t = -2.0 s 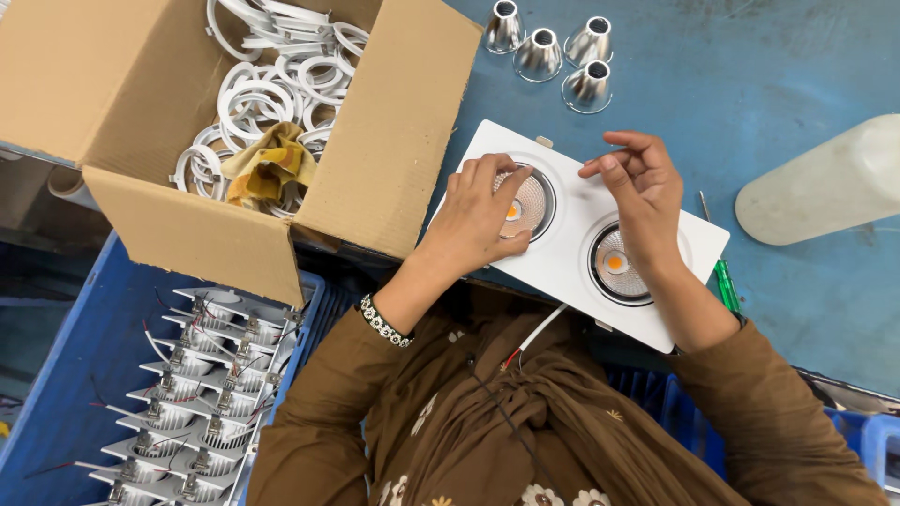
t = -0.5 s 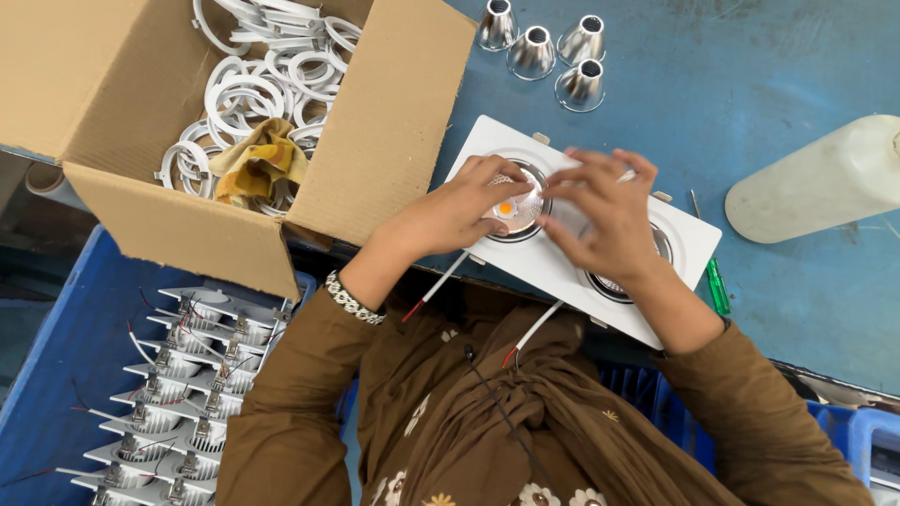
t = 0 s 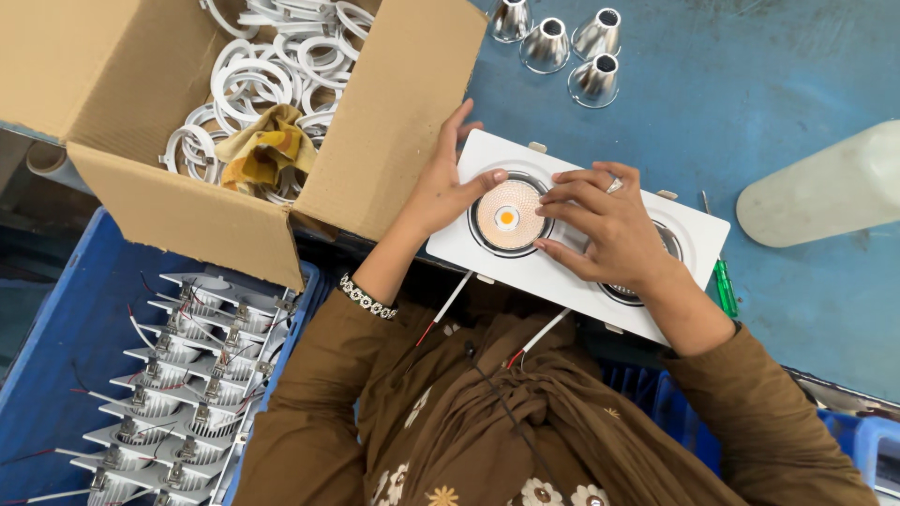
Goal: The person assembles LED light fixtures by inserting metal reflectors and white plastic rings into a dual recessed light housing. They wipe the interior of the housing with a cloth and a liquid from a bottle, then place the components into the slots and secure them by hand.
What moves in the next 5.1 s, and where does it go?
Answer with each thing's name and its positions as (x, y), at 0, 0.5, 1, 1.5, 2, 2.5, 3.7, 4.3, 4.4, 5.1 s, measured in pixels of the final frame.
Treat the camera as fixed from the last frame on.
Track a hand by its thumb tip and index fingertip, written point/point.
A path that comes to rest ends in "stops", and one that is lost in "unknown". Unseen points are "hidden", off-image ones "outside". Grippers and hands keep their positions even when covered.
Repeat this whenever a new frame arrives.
white dual recessed light housing: (577, 236) (576, 227) (577, 216) (572, 214) (577, 218) (582, 225) (569, 224) (557, 201) (571, 188) (557, 198)
white plastic ring: hidden hidden hidden hidden hidden hidden hidden outside (385, 10) (575, 75)
left hand: (508, 179)/(475, 107) (501, 186)/(490, 150) (505, 182)/(504, 152) (509, 183)/(508, 153) (507, 187)/(503, 151) (513, 188)/(509, 158) (305, 83)/(230, 43) (260, 1)/outside (378, 69)/outside (578, 121)/(551, 68)
right hand: (540, 243)/(543, 215) (532, 277)/(533, 229) (531, 275)/(533, 223) (533, 262)/(533, 229) (534, 260)/(541, 232) (532, 273)/(537, 247) (678, 233)/(675, 211) (666, 221)/(663, 197) (666, 228)/(666, 204) (665, 249)/(647, 250)

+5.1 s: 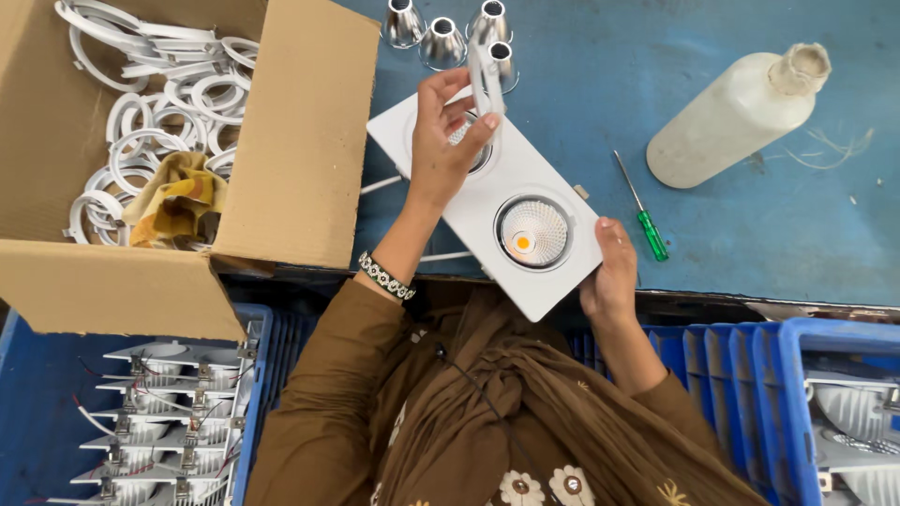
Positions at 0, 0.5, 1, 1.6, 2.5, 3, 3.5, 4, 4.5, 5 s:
white plastic ring: (485, 82) (435, 72) (453, 71) (461, 73) (468, 103) (516, 247) (515, 251) (511, 249) stops
left hand: (497, 122)/(464, 79) (432, 95)/(422, 66) (450, 101)/(428, 71) (464, 98)/(433, 66) (471, 127)/(455, 73) (494, 284)/(535, 210) (531, 302)/(521, 196) (503, 296)/(524, 200) (495, 296)/(523, 203) (513, 276)/(519, 190)
right hand: (604, 226)/(589, 230) (633, 156)/(617, 150) (509, 111)/(506, 126) (501, 122)/(494, 140) (552, 191)/(533, 186) (553, 217)/(535, 207) (553, 227)/(534, 216) stops

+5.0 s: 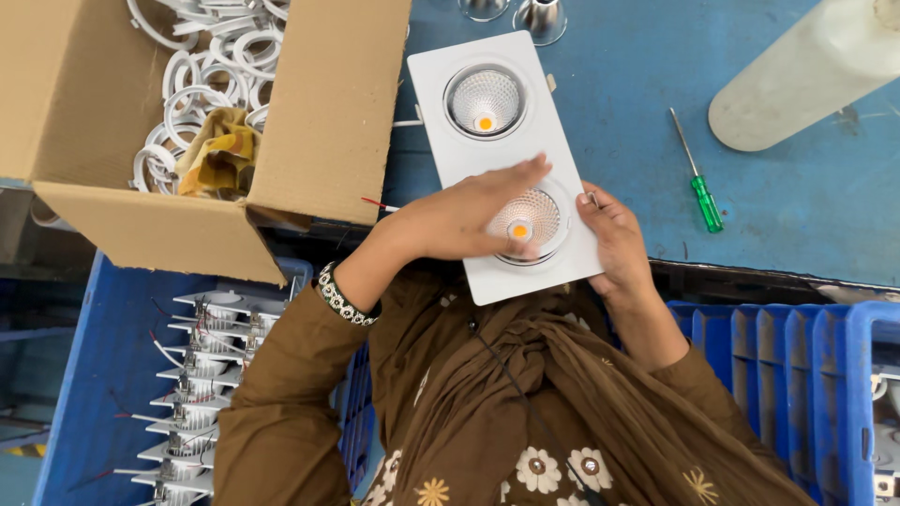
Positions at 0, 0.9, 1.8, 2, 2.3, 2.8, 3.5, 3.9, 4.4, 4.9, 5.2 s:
white dual recessed light housing: (505, 164) (507, 172) (509, 167) (504, 172) (503, 167) (505, 162) (512, 166) (520, 179) (522, 177) (526, 172) (516, 172)
white plastic ring: (526, 221) hidden hidden hidden (525, 216) (531, 213) (532, 210) (550, 221) (549, 225) (551, 223) (544, 219)
left hand: (533, 251)/(545, 156) (604, 234)/(575, 130) (601, 218)/(576, 111) (597, 232)/(579, 145) (469, 172)/(417, 117) (470, 174)/(479, 163) (475, 170)/(486, 159) (389, 282)/(404, 266) outside/(381, 492) (145, 42)/(134, 34) (187, 104)/(181, 101)
right hand: (580, 197)/(560, 182) (610, 185)/(566, 183) (600, 186)/(564, 180) (594, 186)/(564, 178) (589, 172)/(562, 169) (589, 168)/(570, 161) (490, 223)/(508, 138) (581, 223)/(603, 181) (584, 225)/(607, 183) (583, 220)/(608, 179) (581, 217)/(604, 174)

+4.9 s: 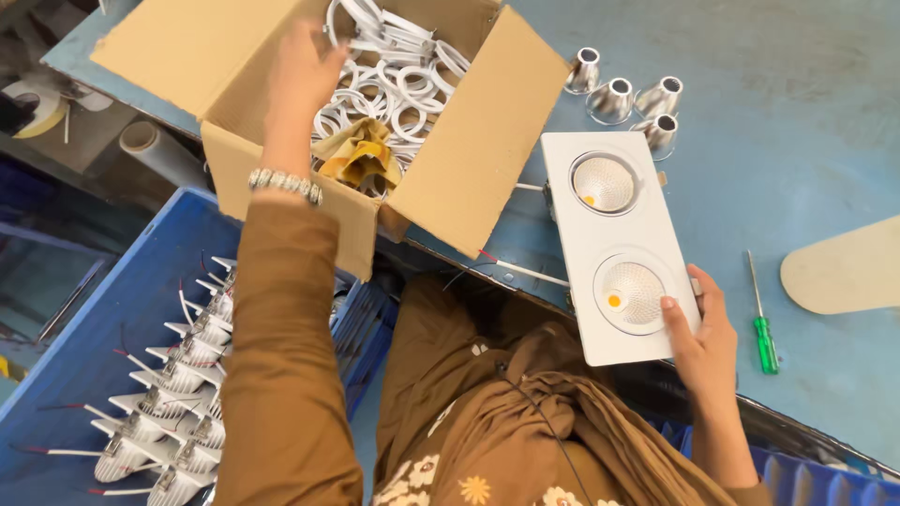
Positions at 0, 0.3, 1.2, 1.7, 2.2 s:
white dual recessed light housing: (620, 245) (611, 242) (598, 226) stops
white plastic ring: (633, 294) (627, 289) (615, 278) (609, 279) (607, 276)
left hand: (343, 53)/(333, 43) (323, 104)/(317, 101) (591, 182)/(601, 175) (597, 208)/(603, 122) (584, 204)/(590, 128)
right hand: (667, 299)/(693, 270) (665, 296)/(691, 265) (645, 283)/(675, 251) (639, 284)/(671, 250) (637, 283)/(669, 249)

